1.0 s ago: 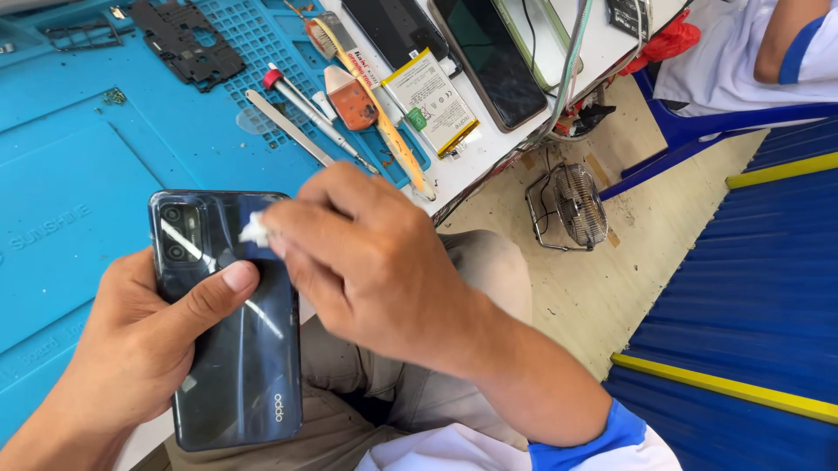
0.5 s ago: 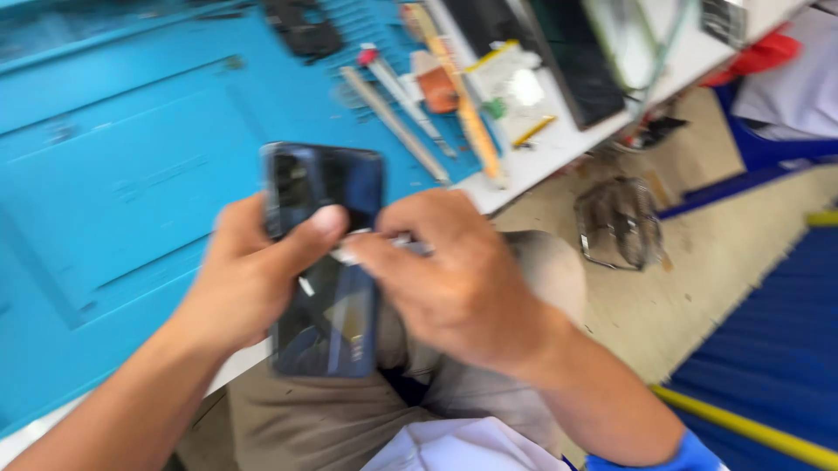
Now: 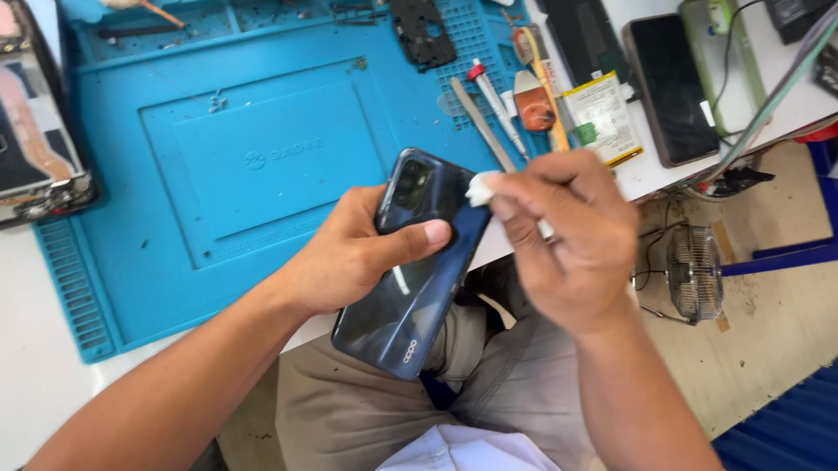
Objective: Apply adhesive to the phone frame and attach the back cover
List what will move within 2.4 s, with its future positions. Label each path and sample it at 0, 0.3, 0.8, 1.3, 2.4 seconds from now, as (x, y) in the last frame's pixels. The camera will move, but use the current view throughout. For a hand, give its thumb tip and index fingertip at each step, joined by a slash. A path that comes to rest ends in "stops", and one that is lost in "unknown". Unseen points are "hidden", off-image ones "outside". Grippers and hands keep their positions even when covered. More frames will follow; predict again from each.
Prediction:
dark blue OPPO phone: (411, 264) (401, 264) (397, 272) (388, 261) (388, 254)
small white tissue wad: (483, 188) (463, 227) (476, 232) (457, 242) (456, 238)
left hand: (444, 230)/(444, 229) (422, 225)/(409, 238) (418, 238)/(423, 244) (404, 223)/(413, 225) (403, 211)/(410, 223)
right hand: (497, 196)/(495, 176) (480, 234)/(473, 213) (490, 231)/(488, 212) (475, 248)/(466, 232) (468, 248)/(457, 232)

